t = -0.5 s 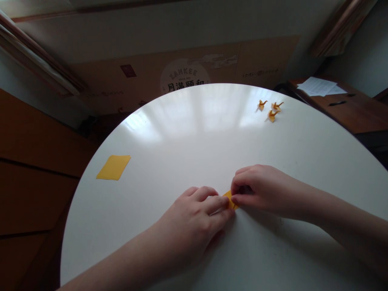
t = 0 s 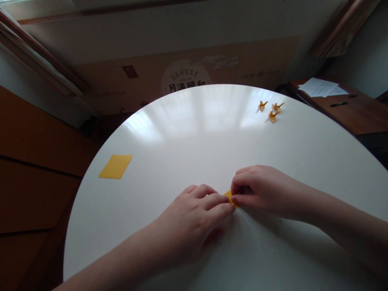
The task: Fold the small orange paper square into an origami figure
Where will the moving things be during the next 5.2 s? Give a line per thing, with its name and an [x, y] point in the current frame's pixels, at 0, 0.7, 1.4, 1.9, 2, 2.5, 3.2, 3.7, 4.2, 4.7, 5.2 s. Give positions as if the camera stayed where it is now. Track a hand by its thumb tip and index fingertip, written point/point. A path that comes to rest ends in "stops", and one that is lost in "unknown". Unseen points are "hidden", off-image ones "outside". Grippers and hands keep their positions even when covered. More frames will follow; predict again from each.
left hand: [222, 231]/[235, 215] [224, 229]/[238, 211] [243, 251]/[239, 202] [244, 253]/[240, 203] [243, 250]/[240, 203] [239, 245]/[236, 209] [231, 233]/[230, 195] [234, 236]/[233, 199] [233, 237]/[234, 198] [231, 235]/[231, 199] [230, 235]/[231, 199]
right hand: [235, 198]/[237, 202] [238, 195]/[239, 200] [245, 197]/[239, 205] [241, 192]/[241, 203] [242, 186]/[237, 194] [243, 201]/[239, 207] [244, 200]/[243, 209] [250, 206]/[253, 219] [239, 194]/[240, 203] [242, 194]/[236, 200] [248, 204]/[247, 206]

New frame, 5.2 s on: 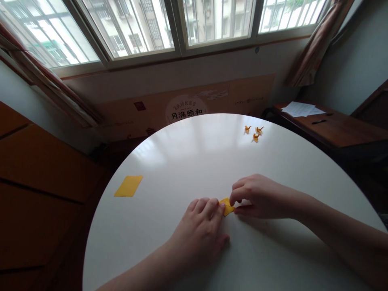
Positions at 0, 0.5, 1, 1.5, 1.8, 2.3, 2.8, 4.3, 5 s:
left hand: [227, 238]/[226, 207] [231, 251]/[240, 230] [228, 242]/[231, 209] [234, 247]/[235, 213] [238, 247]/[236, 210] [239, 249]/[236, 210] [218, 214]/[224, 203] [223, 212]/[223, 217] [222, 229]/[229, 221]
right hand: [239, 209]/[238, 211] [233, 193]/[230, 192] [239, 204]/[237, 203] [237, 195]/[232, 195] [237, 194]/[235, 198] [235, 197]/[233, 197] [233, 203]/[234, 212] [237, 213]/[234, 217] [230, 213]/[232, 217]

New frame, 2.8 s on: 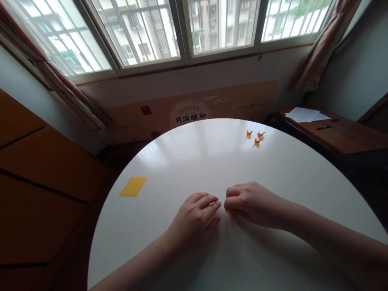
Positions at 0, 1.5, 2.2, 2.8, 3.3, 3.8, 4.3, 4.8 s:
left hand: [217, 216]/[224, 206] [222, 215]/[222, 219] [221, 231]/[228, 223] [222, 233]/[227, 223] [223, 233]/[228, 222] [223, 231]/[227, 226] [221, 229]/[227, 225] [222, 230]/[230, 221]
right hand: [232, 206]/[233, 215] [235, 216]/[233, 220] [229, 216]/[231, 220] [227, 211]/[230, 215] [231, 213]/[232, 216] [229, 212]/[231, 215] [229, 210]/[233, 214] [227, 209]/[233, 214]

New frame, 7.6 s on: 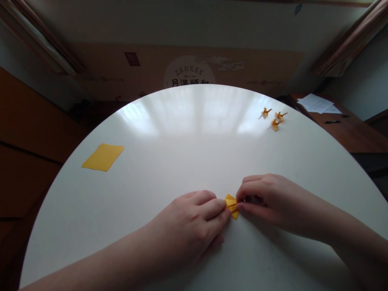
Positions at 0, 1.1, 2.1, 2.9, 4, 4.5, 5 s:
small folded orange paper: [232, 205] [232, 206] [231, 204] [232, 204] [226, 215] [219, 211] [218, 209]
left hand: [226, 236]/[237, 217] [225, 240]/[235, 217] [225, 238]/[235, 215] [224, 237]/[235, 216] [217, 218]/[228, 201] [218, 245]/[222, 225] [220, 248]/[217, 223]
right hand: [241, 205]/[243, 212] [240, 205]/[240, 209] [238, 205]/[243, 208] [241, 201]/[236, 202] [234, 216]/[237, 217] [226, 207]/[226, 209] [226, 207]/[222, 210]

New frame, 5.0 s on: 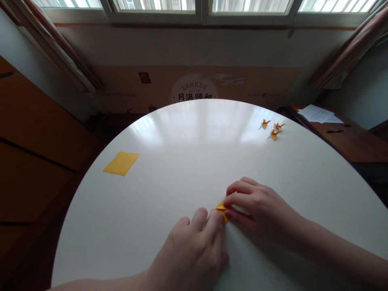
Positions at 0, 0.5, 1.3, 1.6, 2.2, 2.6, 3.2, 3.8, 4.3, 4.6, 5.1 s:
small folded orange paper: [222, 211] [222, 210] [226, 211] [225, 211] [226, 205] [224, 209] [225, 207] [224, 205] [225, 209] [227, 210] [230, 212]
left hand: [224, 247]/[221, 224] [218, 245]/[226, 224] [225, 246]/[227, 221] [224, 243]/[226, 220] [223, 244]/[227, 219] [224, 242]/[226, 215] [225, 240]/[227, 216] [225, 249]/[229, 221] [226, 244]/[227, 216] [226, 245]/[226, 217] [228, 250]/[227, 212]
right hand: [229, 208]/[226, 211] [230, 209]/[230, 217] [237, 213]/[231, 218] [240, 210]/[238, 222] [238, 212]/[228, 215] [238, 213]/[232, 216] [238, 211]/[230, 214] [237, 211]/[233, 214] [238, 211]/[236, 218] [241, 211]/[239, 216] [242, 212]/[244, 220]

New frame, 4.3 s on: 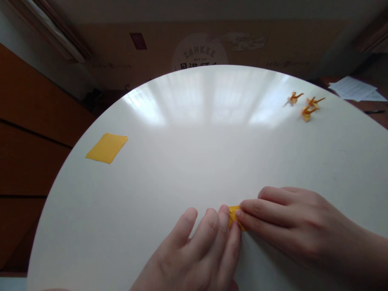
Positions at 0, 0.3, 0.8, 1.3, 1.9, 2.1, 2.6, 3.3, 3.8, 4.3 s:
small folded orange paper: [235, 216] [238, 217] [241, 219] [240, 224] [244, 222] [243, 222] [245, 225] stops
left hand: [235, 265]/[238, 225] [235, 266]/[236, 226] [237, 269]/[237, 219] [237, 270]/[233, 235] outside/[249, 248] outside/[251, 247] [232, 288]/[250, 247] [230, 284]/[247, 252] [231, 282]/[247, 251] [230, 286]/[249, 253]
right hand: [257, 226]/[250, 230] [260, 224]/[254, 227] [260, 224]/[260, 232] [247, 237]/[261, 234] [253, 222]/[245, 226] [253, 224]/[246, 228] [253, 221]/[247, 225] [253, 219]/[250, 225] stops

